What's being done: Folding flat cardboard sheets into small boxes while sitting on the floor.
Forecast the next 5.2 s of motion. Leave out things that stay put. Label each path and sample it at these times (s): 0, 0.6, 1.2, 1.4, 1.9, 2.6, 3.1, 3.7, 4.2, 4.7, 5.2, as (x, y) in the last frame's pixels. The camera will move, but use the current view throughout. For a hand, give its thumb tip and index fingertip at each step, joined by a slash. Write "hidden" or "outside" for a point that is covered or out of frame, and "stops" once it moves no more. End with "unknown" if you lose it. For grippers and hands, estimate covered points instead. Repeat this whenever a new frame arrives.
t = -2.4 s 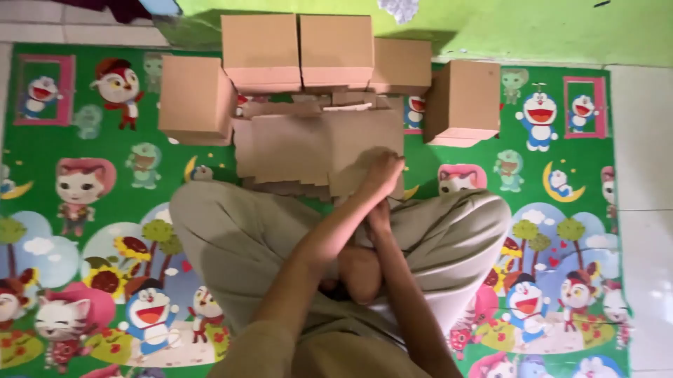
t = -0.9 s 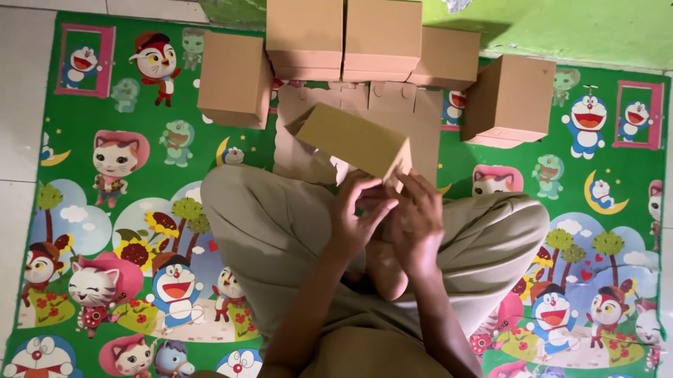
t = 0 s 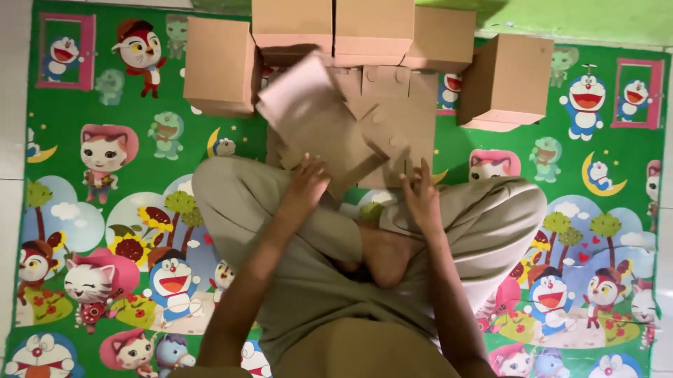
brown cardboard box blank with scalloped lid: (321, 126) (319, 132) (329, 135) (333, 135) (335, 134) (336, 130) (333, 126) (331, 134) (325, 141) (335, 138) (338, 136)
left hand: (327, 181)/(331, 180) (374, 179)/(378, 164) (388, 183)/(380, 175) (389, 183)/(379, 179) (389, 177)/(383, 171) (362, 189)/(353, 170) (355, 160)/(347, 164) (366, 142)/(362, 131) (370, 153)/(367, 144) (374, 159)/(372, 143) (390, 176)/(384, 184)
right hand: (401, 178)/(423, 159) (391, 162)/(394, 159) (391, 175)/(392, 174) (389, 183)/(390, 182) (395, 179)/(394, 178) (381, 180)/(384, 182) (370, 158)/(385, 151) (389, 145)/(388, 147) (376, 145)/(377, 147) (380, 153)/(381, 151) (375, 140)/(379, 145)

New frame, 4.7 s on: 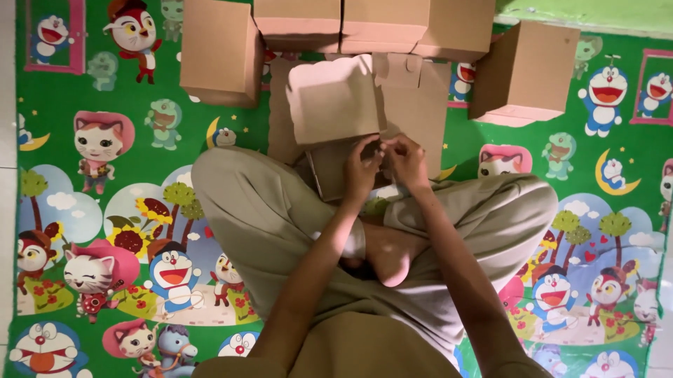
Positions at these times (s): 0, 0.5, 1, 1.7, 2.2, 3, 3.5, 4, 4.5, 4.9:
brown cardboard box blank with scalloped lid: (339, 131) (341, 128) (350, 123) (370, 107) (377, 110) (393, 109) (343, 118) stops
left hand: (379, 154)/(377, 137) (394, 170)/(388, 178) (387, 177)/(388, 182) (367, 174)/(388, 159) (333, 127)/(343, 118) (354, 125)/(366, 123) (348, 161)/(343, 163) (344, 157)/(341, 156) (350, 154)/(344, 152) (367, 148)/(373, 146)
right hand: (384, 147)/(386, 145) (380, 133)/(383, 137) (384, 141)/(380, 142) (408, 121)/(415, 106) (350, 207)/(346, 193) (380, 164)/(366, 173) (410, 143)/(403, 152) (365, 148)/(364, 151) (379, 162)/(379, 162) (372, 154)/(373, 153)

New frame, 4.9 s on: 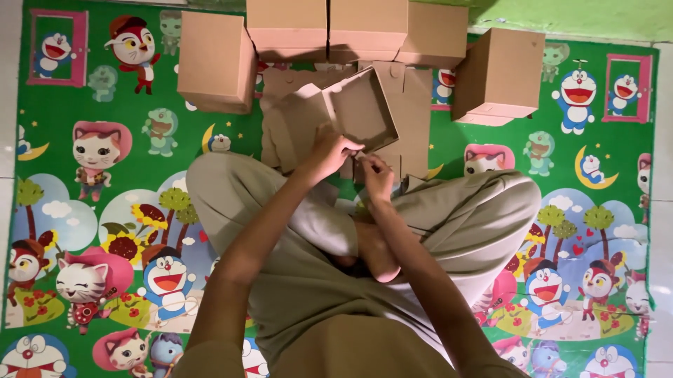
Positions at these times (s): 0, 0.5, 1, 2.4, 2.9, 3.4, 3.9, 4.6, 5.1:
brown cardboard box blank with scalloped lid: (334, 121) (338, 121) (335, 121) (364, 112) (338, 114) (349, 113) (342, 119) (350, 133) (354, 142)
left hand: (356, 152)/(362, 150) (358, 153)/(363, 144) (350, 154)/(358, 148) (367, 139)/(371, 137) (339, 163)/(320, 143) (322, 167)/(317, 127) (315, 171)/(309, 131) (374, 136)/(367, 131) (376, 119)/(379, 117)
right hand: (362, 159)/(363, 158) (361, 153)/(361, 159) (356, 161)/(359, 160) (381, 164)/(384, 161) (379, 128)/(396, 98) (390, 151)/(393, 138) (370, 146)/(379, 139) (389, 118)/(392, 115) (394, 135)/(387, 140)

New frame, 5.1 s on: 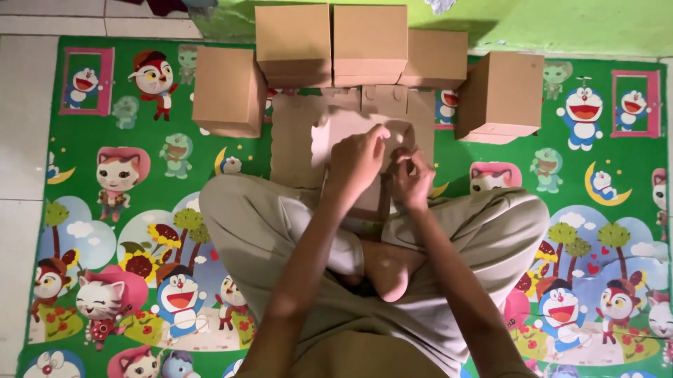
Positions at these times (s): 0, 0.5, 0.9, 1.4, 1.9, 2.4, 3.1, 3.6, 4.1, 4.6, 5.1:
brown cardboard box blank with scalloped lid: (360, 163) (351, 177) (343, 187) (340, 190) (345, 177) (349, 172) (345, 184) (344, 186) (348, 185) (343, 162) (353, 145)
left hand: (381, 142)/(383, 139) (387, 162)/(385, 160) (366, 196)/(357, 192) (372, 202)/(370, 193) (387, 190)/(375, 180) (385, 182)/(380, 176) (390, 185)/(377, 171) (388, 186)/(381, 178) (391, 186)/(390, 180) (310, 164)/(276, 132) (331, 172)/(319, 164)
right hand: (399, 156)/(392, 161) (393, 173)/(385, 187) (386, 186)/(395, 188) (370, 189)/(372, 175) (384, 177)/(385, 159) (390, 171)/(390, 155) (390, 173)/(388, 167) (390, 187)/(385, 170) (390, 183)/(390, 165) (373, 125)/(369, 119) (351, 148)/(357, 143)

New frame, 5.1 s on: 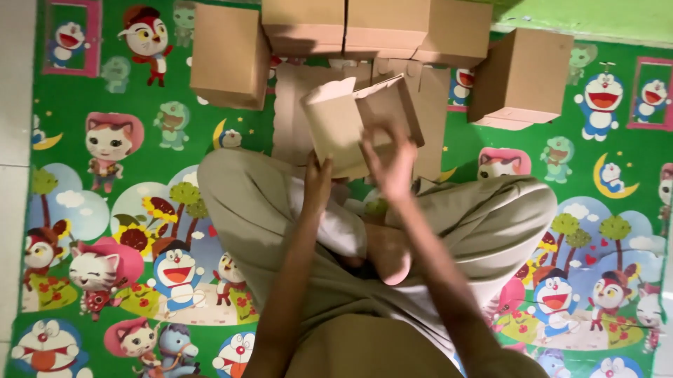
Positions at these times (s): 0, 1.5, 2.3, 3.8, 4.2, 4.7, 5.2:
brown cardboard box blank with scalloped lid: (360, 124) (375, 135) (368, 134) (373, 121) stops
left hand: (336, 152)/(322, 143) (364, 194)/(362, 185) (331, 189)/(340, 185) (363, 181)/(340, 150) (342, 173)/(336, 139) (346, 165)/(337, 130) (354, 82)/(321, 56)
right hand: (361, 129)/(368, 124) (367, 198)/(373, 196) (395, 182)/(387, 173) (421, 166)/(422, 165) (424, 101)/(432, 95) (409, 70)/(408, 82) (419, 88)/(427, 66)

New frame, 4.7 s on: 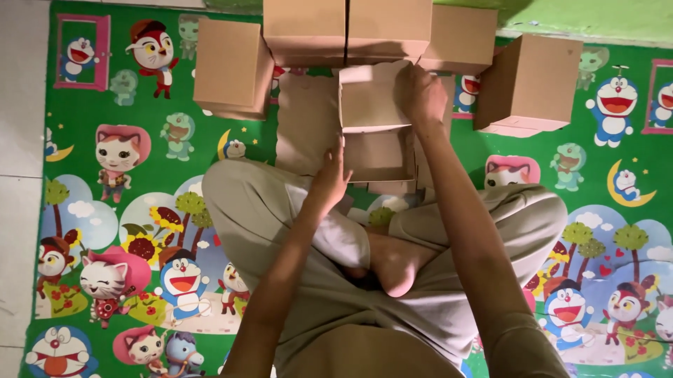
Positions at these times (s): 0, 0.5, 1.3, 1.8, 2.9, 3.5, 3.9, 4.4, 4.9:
brown cardboard box blank with scalloped lid: (375, 124) (374, 124) (375, 117) (371, 132) (370, 142) stops
left hand: (348, 170)/(338, 135) (354, 87)/(321, 63) (349, 94)/(341, 65) (330, 121)/(337, 99) (331, 155)/(346, 129) (343, 155)/(342, 146) (346, 157)/(343, 146) (338, 154)/(329, 131) (338, 149)/(331, 137)
right hand: (410, 74)/(409, 86) (419, 93)/(427, 71) (430, 101)/(437, 68) (418, 140)/(416, 132) (408, 166)/(408, 162) (396, 159)/(407, 161) (398, 156)/(406, 147) (396, 158)/(402, 149) (398, 159)/(401, 152)

